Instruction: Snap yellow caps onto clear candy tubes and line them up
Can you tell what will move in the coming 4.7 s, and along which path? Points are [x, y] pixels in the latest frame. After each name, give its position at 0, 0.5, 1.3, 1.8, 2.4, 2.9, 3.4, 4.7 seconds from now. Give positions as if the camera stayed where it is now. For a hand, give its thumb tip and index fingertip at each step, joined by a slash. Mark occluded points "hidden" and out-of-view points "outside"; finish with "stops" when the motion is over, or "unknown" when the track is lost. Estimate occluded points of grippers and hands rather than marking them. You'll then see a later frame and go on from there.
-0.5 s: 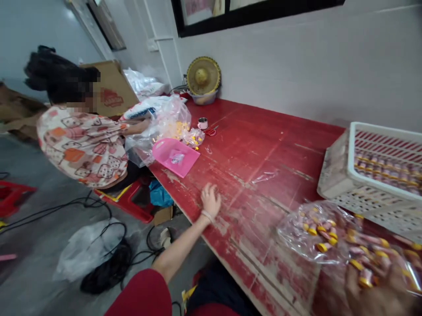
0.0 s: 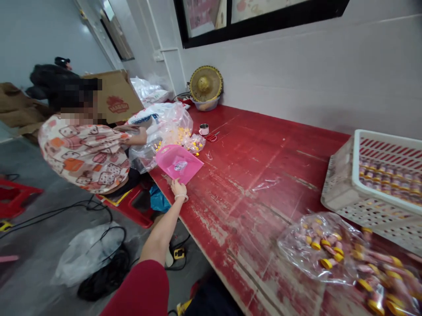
pink plastic dustpan: [179, 163] [200, 165] [265, 187] [212, 178] [194, 169] [252, 184] [276, 191] [276, 191]
clear plastic tube: hidden hidden hidden hidden hidden hidden [261, 196] [300, 262]
left hand: [180, 184]/[179, 179] [192, 185]/[191, 180] [243, 202]/[244, 194] [188, 181]/[188, 176] [174, 182]/[175, 178] [231, 200]/[228, 192] [259, 200]/[259, 189] [311, 271]/[294, 247]

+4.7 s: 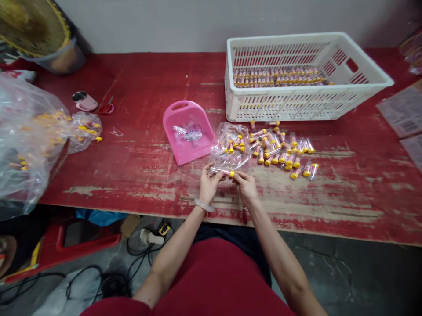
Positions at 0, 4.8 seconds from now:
pink plastic dustpan: [189, 132] [86, 167]
left hand: [223, 171]/[214, 164] [107, 181]/[105, 180]

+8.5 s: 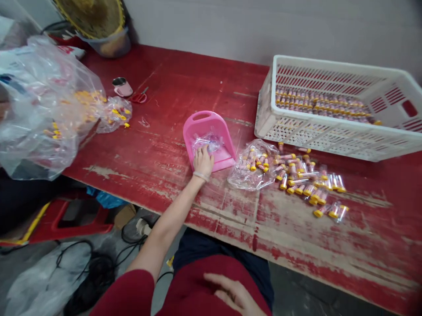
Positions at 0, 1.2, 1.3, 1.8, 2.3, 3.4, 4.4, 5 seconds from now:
clear plastic tube: [203, 143] [237, 186] [236, 185] [235, 191] hidden hidden hidden hidden
left hand: [210, 155]/[205, 145] [243, 189]/[233, 176] [243, 191]/[233, 176] [239, 200]/[246, 192] [171, 173]/[156, 170] [248, 203]/[246, 195] [248, 198]/[249, 198] [247, 197]/[247, 201]

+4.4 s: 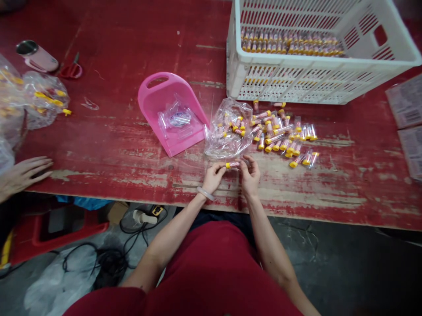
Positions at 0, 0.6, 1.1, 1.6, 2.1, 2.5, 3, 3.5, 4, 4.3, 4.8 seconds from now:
pink candy tube with yellow cap: [231, 165] [229, 167] [218, 164] [227, 167] [231, 169] [229, 169] [235, 167] [241, 167] [249, 166] [243, 168] [232, 172]
left hand: [227, 167]/[228, 167] [224, 167]/[226, 170] [214, 165]/[215, 168] [222, 169]/[224, 170] [227, 173]/[224, 164] [224, 171]/[223, 166] stops
right hand: [242, 162]/[243, 157] [239, 164]/[242, 156] [239, 167]/[241, 158] [241, 163]/[242, 159] [234, 168]/[235, 159] [235, 169]/[235, 159] [234, 168]/[234, 158] [243, 166]/[252, 157] [247, 168]/[250, 158] [242, 171]/[244, 161] [240, 165]/[239, 163]

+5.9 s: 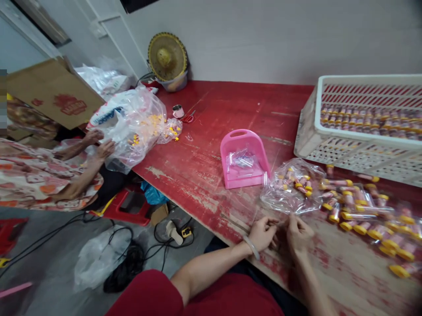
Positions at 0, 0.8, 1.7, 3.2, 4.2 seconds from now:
pink candy tube with yellow cap: hidden hidden hidden [287, 229] [298, 228]
right hand: [294, 216]/[293, 231] [288, 219]/[286, 233] [295, 219]/[292, 234] [298, 232]/[305, 225] [301, 233]/[304, 226]

